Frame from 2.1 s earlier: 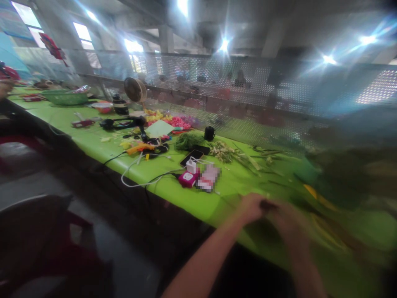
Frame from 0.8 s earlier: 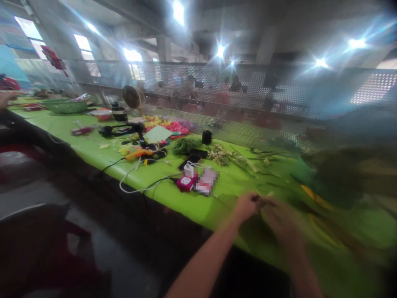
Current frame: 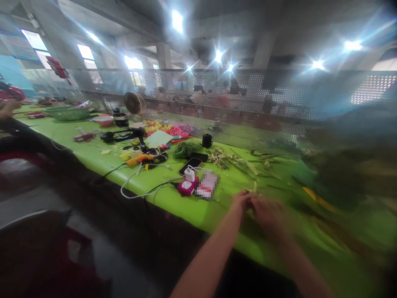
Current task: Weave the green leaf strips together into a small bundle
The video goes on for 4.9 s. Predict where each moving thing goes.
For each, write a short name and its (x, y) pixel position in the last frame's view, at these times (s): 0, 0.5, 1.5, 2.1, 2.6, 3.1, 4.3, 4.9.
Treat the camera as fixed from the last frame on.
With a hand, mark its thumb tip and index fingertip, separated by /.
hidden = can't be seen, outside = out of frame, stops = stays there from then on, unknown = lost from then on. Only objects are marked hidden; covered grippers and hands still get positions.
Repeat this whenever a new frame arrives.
woven green leaf strip bundle: (253, 195) (252, 195) (263, 201) (267, 204) (272, 206) (273, 210) (266, 199) (264, 203)
left hand: (258, 196)/(254, 194) (256, 194)/(254, 194) (263, 198)/(261, 199) (271, 202)/(267, 207) (270, 211)/(273, 212) (272, 218)/(273, 221) (269, 199)/(270, 204) (263, 196)/(261, 201)
right hand: (257, 207)/(250, 199) (257, 207)/(249, 202) (268, 202)/(269, 205) (271, 201)/(272, 202) (277, 202)/(279, 198) (275, 202)/(275, 204) (280, 199)/(280, 197) (270, 204)/(269, 210)

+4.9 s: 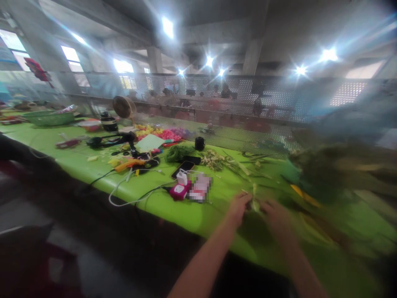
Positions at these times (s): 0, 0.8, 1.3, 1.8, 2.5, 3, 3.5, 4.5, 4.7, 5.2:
woven green leaf strip bundle: (255, 202) (259, 200) (259, 200) (266, 203) (265, 202) (266, 204) (263, 203) (260, 200) stops
left hand: (253, 195)/(252, 201) (258, 198)/(260, 205) (259, 203)/(261, 204) (265, 208)/(268, 210) (261, 200)/(261, 202) (266, 212)/(263, 212) (262, 205)/(263, 203) (257, 203)/(259, 201) (259, 204)/(259, 201) (257, 200)/(258, 198)
right hand: (260, 203)/(260, 209) (265, 200)/(263, 202) (265, 199)/(262, 197) (268, 199)/(269, 201) (272, 198)/(272, 200) (272, 198)/(273, 200) (265, 200)/(265, 200) (265, 201)/(266, 201) (265, 201)/(266, 202) (265, 202)/(266, 196)

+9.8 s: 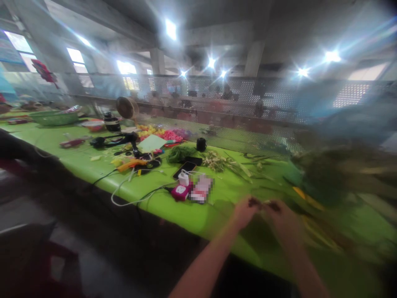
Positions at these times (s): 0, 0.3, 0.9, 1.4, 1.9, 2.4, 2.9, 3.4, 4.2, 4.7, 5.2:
woven green leaf strip bundle: (262, 205) (262, 204) (252, 202) (263, 203) (269, 206) (268, 207) (268, 204) (263, 202) (259, 196) (259, 202) (255, 206)
left hand: (259, 207)/(261, 205) (260, 207)/(260, 205) (254, 200)/(251, 199) (263, 207)/(258, 201) (263, 213)/(265, 213) (267, 209)/(265, 209) (267, 209)/(266, 203) (257, 204)/(261, 204) (257, 199)/(259, 199) (255, 207)/(261, 205) (252, 206)/(255, 205)
right hand: (264, 205)/(266, 206) (263, 203)/(265, 204) (255, 207)/(254, 208) (268, 202)/(267, 203) unknown

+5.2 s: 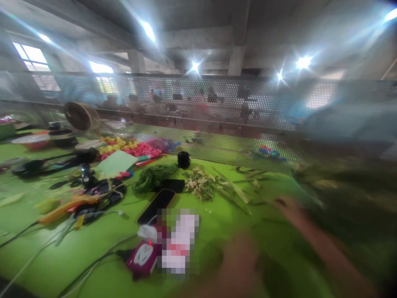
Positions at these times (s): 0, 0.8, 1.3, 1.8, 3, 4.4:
woven green leaf strip bundle: (263, 263) (256, 242) (249, 233) (240, 218) (254, 224) (251, 226)
bunch of loose pale green leaf strips: (233, 191) (233, 191) (237, 191) (247, 188) (226, 191) (226, 191)
left hand: (260, 265)/(263, 261) (256, 245)/(258, 237) (250, 235)/(253, 231) (239, 209)/(238, 204) unknown
right hand: (277, 202)/(276, 204) (252, 200)/(250, 199) (251, 198)/(248, 197) (258, 192)/(255, 189) (261, 218)/(260, 218) (260, 227)/(253, 226)

